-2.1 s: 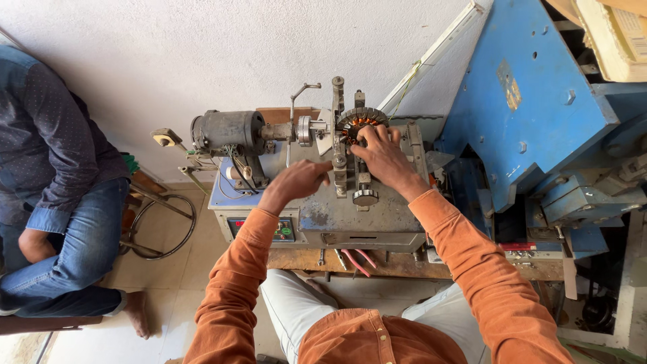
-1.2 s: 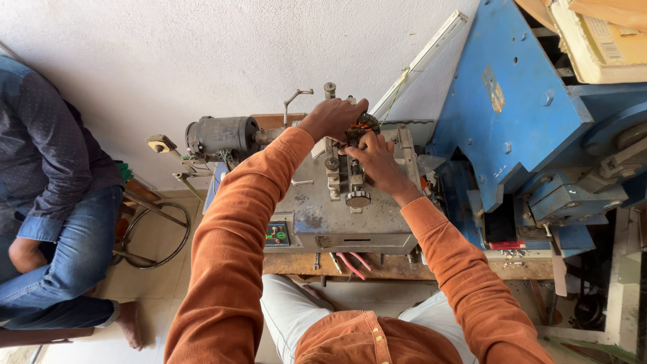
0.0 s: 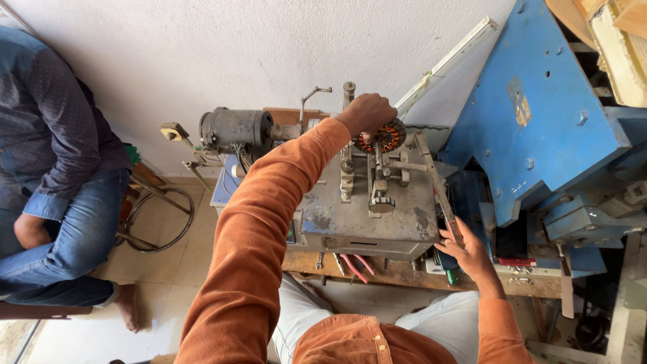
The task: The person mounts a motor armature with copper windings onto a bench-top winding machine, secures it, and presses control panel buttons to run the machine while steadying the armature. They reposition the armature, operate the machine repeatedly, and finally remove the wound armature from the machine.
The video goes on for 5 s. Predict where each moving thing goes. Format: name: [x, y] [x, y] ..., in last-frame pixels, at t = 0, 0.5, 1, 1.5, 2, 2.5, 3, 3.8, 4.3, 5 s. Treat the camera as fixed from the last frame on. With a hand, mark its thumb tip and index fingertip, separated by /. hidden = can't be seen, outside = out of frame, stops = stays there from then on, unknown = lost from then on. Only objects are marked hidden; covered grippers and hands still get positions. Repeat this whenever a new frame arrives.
bent metal winding flyer arm: [302, 113] [302, 113] [302, 113] [302, 113] [302, 113] [302, 113] [302, 113] [302, 113] [302, 113] [302, 132]
left hand: [368, 140]/[384, 118] [372, 143]/[382, 118] [371, 144]/[381, 119] [369, 145]/[379, 121] [366, 145]/[377, 119] [367, 145]/[376, 117] [367, 147]/[376, 113] [364, 154]/[388, 80] [324, 160]/[313, 148] [324, 130]/[297, 96]
right hand: [444, 235]/[448, 208] [445, 236]/[448, 209] [441, 238]/[446, 212] [432, 241]/[443, 214] [426, 240]/[442, 214] [423, 240]/[440, 213] [413, 239]/[439, 208] [352, 138]/[399, 100] [354, 132]/[400, 100] [353, 137]/[396, 106]

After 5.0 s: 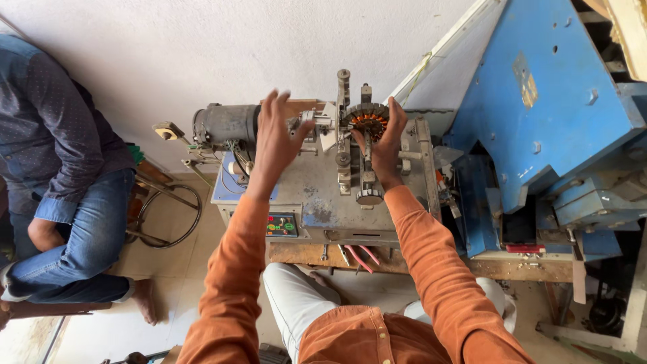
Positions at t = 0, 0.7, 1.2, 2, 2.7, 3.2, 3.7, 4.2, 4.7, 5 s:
left hand: [317, 122]/[287, 88] [287, 213]/[276, 202] [286, 219]/[276, 208] [289, 222]/[278, 212] [284, 224]/[274, 214] [295, 223]/[285, 213] [292, 217]/[283, 207] [249, 69]/[254, 54] [265, 206]/[271, 216] [292, 239]/[299, 247]
right hand: [348, 127]/[391, 93] [348, 129]/[348, 129] [366, 130]/[371, 129] [376, 127]/[382, 130] [371, 120]/[379, 130] [371, 138]/[375, 141] [385, 151]/[386, 147] [392, 159]/[398, 146] [355, 143]/[388, 100] [350, 144]/[384, 102]

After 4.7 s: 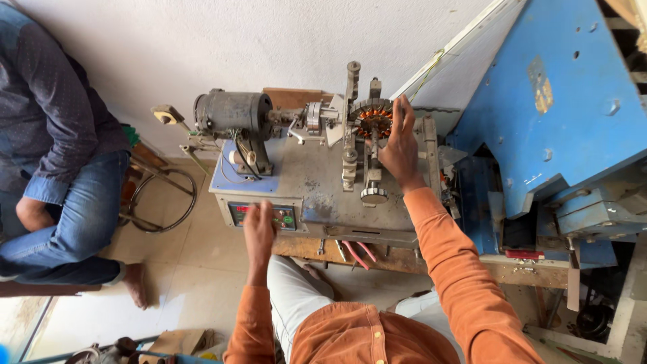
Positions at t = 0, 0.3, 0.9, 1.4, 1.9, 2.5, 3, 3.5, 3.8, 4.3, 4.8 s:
left hand: [265, 199]/[271, 209] [290, 233]/[297, 241] [292, 230]/[296, 239] [281, 216]/[294, 234] [282, 219]/[290, 235] [300, 215]/[297, 205] [306, 216]/[298, 204] stops
right hand: [361, 139]/[398, 97] [356, 140]/[395, 100] [353, 138]/[393, 101] [365, 130]/[392, 98] [374, 131]/[388, 99] [369, 132]/[390, 100] [366, 131]/[391, 99] [374, 130]/[389, 99] [367, 130]/[390, 98] stops

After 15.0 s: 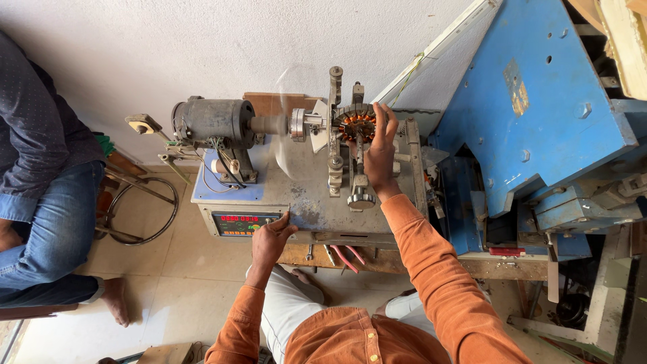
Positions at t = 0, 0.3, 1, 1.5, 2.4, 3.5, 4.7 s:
bent metal winding flyer arm: [281, 124] [281, 124] [281, 124] [281, 124] [290, 119] [286, 110] [286, 110]
left hand: [296, 228]/[286, 213] [296, 228]/[286, 213] [297, 227]/[286, 212] [293, 119]/[291, 116] [324, 78]/[324, 84] [342, 88]/[346, 76] [379, 114]/[360, 113]
right hand: [344, 139]/[377, 104] [345, 138]/[377, 104] [344, 139]/[376, 104] [379, 103]/[373, 87] [343, 76]/[344, 88] [349, 77]/[357, 91] [418, 222]/[441, 199]

